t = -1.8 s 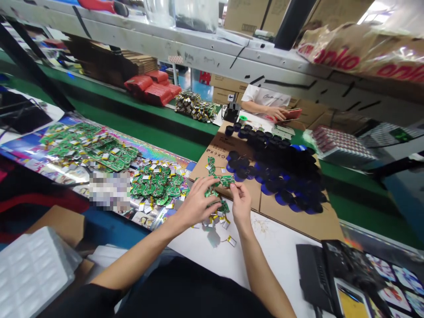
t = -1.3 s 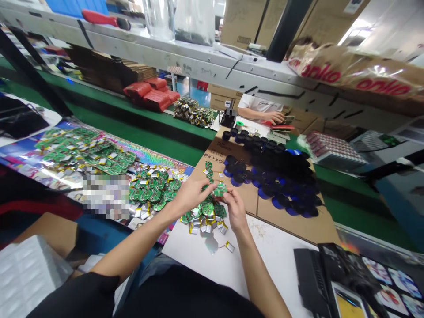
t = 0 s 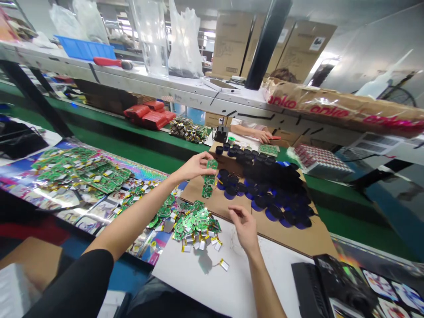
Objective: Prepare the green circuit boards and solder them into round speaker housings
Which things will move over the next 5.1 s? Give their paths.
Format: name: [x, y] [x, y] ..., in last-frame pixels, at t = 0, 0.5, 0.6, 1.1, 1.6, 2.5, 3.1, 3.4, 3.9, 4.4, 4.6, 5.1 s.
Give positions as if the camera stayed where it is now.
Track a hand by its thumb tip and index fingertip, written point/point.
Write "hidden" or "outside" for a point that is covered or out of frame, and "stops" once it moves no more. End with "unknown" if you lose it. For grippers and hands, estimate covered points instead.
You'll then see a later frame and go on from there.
strip of green circuit boards: [209, 179] [222, 196] [225, 195] [215, 204] [198, 206] hidden hidden hidden hidden hidden hidden hidden
green circuit board panel with batteries: [142, 199] [142, 199] [142, 199] [142, 199] [142, 199] [148, 194] [202, 183] [215, 171] [231, 171] [240, 176] [236, 174] [218, 165]
left hand: [217, 174]/[212, 164] [221, 204]/[220, 198] [223, 200]/[220, 199] [218, 194]/[209, 206] [196, 194]/[196, 194] [145, 187]/[145, 183] [199, 180]/[204, 163] [197, 166]/[197, 168] [218, 176]/[222, 176] [233, 167]/[232, 170] [234, 166]/[234, 171] [218, 153]/[218, 162]
right hand: [231, 208]/[229, 206] [228, 193]/[226, 196] [232, 191]/[228, 192] [222, 192]/[219, 205] [206, 204]/[207, 207] [203, 199]/[200, 198] [210, 191]/[203, 193] [226, 180]/[219, 181] [241, 180]/[237, 179] [258, 171]/[243, 176] [250, 168]/[235, 176] [218, 176]/[219, 185]

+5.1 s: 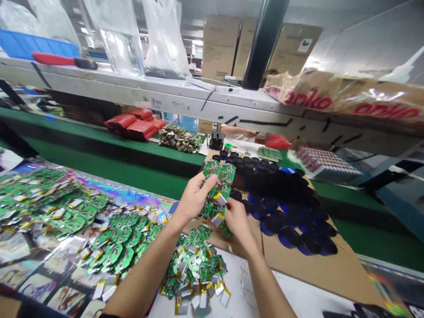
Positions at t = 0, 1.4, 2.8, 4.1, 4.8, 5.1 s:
green circuit board panel with batteries: [217, 190] [183, 218] [195, 224] hidden hidden hidden
strip of green circuit boards: hidden [224, 209] hidden [203, 214] [211, 223] [207, 232]
left hand: [217, 174]/[217, 183] [197, 205]/[187, 212] [200, 258]/[200, 232] [210, 204]/[195, 202] [207, 211]/[201, 225] [200, 223]/[193, 232]
right hand: [218, 197]/[219, 209] [223, 197]/[223, 207] [200, 216]/[207, 228] [225, 210]/[223, 208] [213, 217]/[206, 231] [206, 230]/[210, 246]

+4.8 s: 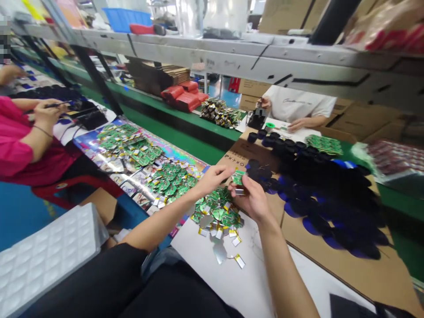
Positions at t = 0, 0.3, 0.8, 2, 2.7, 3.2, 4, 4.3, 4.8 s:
green circuit board panel with batteries: [172, 179] [172, 179] [175, 181] [232, 168] [244, 172] [250, 171] [235, 177] [221, 163] [217, 164]
left hand: [236, 169]/[228, 181] [227, 179]/[220, 187] [172, 172]/[160, 168] [232, 163]/[217, 156] [223, 173]/[213, 173] [234, 145]/[228, 160] [236, 156]/[236, 171] [219, 144]/[222, 156] [214, 149]/[222, 161]
right hand: [240, 174]/[231, 185] [232, 184]/[232, 198] [226, 187]/[227, 191] [241, 182]/[238, 188] [261, 178]/[260, 191] [266, 175]/[264, 187] [258, 170]/[244, 181] [233, 163]/[242, 175] [224, 158]/[223, 170]

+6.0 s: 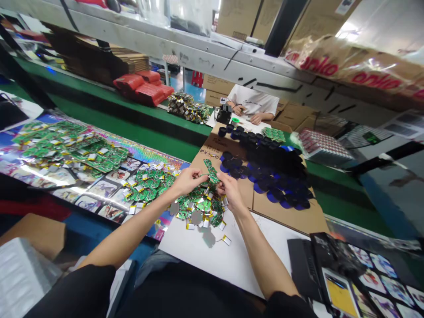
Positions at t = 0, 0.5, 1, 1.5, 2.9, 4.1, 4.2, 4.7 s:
green circuit board panel with batteries: [212, 177] [207, 177] [208, 184] hidden hidden hidden hidden hidden
left hand: [208, 176]/[196, 182] [211, 184]/[205, 188] [210, 170]/[200, 179] [214, 180]/[210, 181] [215, 154]/[207, 164] [159, 171]/[162, 170] [152, 175]/[153, 172] [149, 183]/[141, 167]
right hand: [215, 172]/[221, 183] [210, 177]/[212, 186] [209, 182]/[209, 185] [213, 177]/[214, 174] [204, 179]/[208, 190] [210, 156]/[214, 152] [211, 157]/[214, 153] [224, 138]/[227, 141]

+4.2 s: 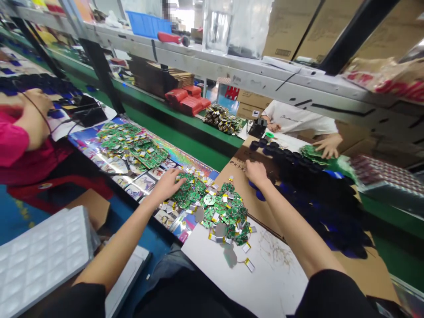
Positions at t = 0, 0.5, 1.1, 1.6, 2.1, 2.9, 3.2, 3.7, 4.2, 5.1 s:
small green circuit board: hidden [254, 164] [229, 188] hidden hidden hidden hidden hidden hidden hidden
green circuit board panel with batteries: [189, 190] [186, 186] [205, 165] [267, 182] [271, 181] [276, 184] [267, 184] [268, 185] [265, 188] [263, 188]
left hand: [186, 178]/[186, 175] [181, 184]/[176, 169] [196, 162]/[190, 162] [247, 165]/[245, 169] [250, 163]/[242, 175] [249, 163]/[249, 181] [245, 167]/[242, 172] [240, 182]/[226, 188] [237, 165]/[239, 179] [239, 174]/[232, 180]
right hand: [241, 169]/[244, 166] [260, 154]/[263, 156] [235, 185]/[231, 183] [266, 174]/[248, 181] [258, 177]/[247, 187] [268, 176]/[257, 185] [263, 175]/[257, 185] [258, 177]/[251, 190] [253, 179]/[247, 190] [255, 178]/[246, 187]

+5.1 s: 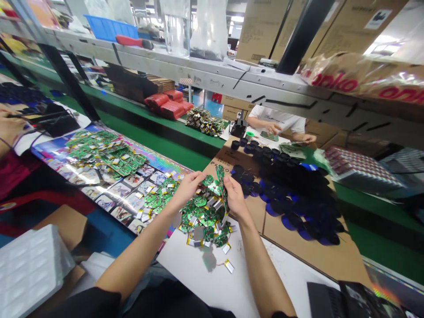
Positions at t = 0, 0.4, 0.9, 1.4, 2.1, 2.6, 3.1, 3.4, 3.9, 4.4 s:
green circuit board panel with batteries: [221, 184] [212, 185] [211, 178] [209, 184] [203, 188] hidden hidden hidden hidden hidden
green circuit board panel with batteries: [162, 196] [162, 196] [162, 196] [162, 196] [162, 196] [165, 195] [164, 190] [157, 169] [223, 182] [234, 171]
left hand: [211, 173]/[206, 180] [213, 188]/[211, 185] [203, 172]/[209, 181] [208, 169]/[210, 181] [212, 187]/[210, 189] [171, 187]/[164, 183] [169, 182]/[159, 178] [164, 161]/[154, 154] [217, 165]/[217, 170] [233, 151]/[236, 156]
right hand: [224, 175]/[219, 186] [214, 179]/[211, 189] [212, 183]/[215, 189] [207, 192]/[211, 195] [207, 193]/[218, 199] [208, 198]/[208, 194] [215, 192]/[212, 189] [212, 191]/[210, 191] [242, 170]/[228, 177] [244, 167]/[236, 180]

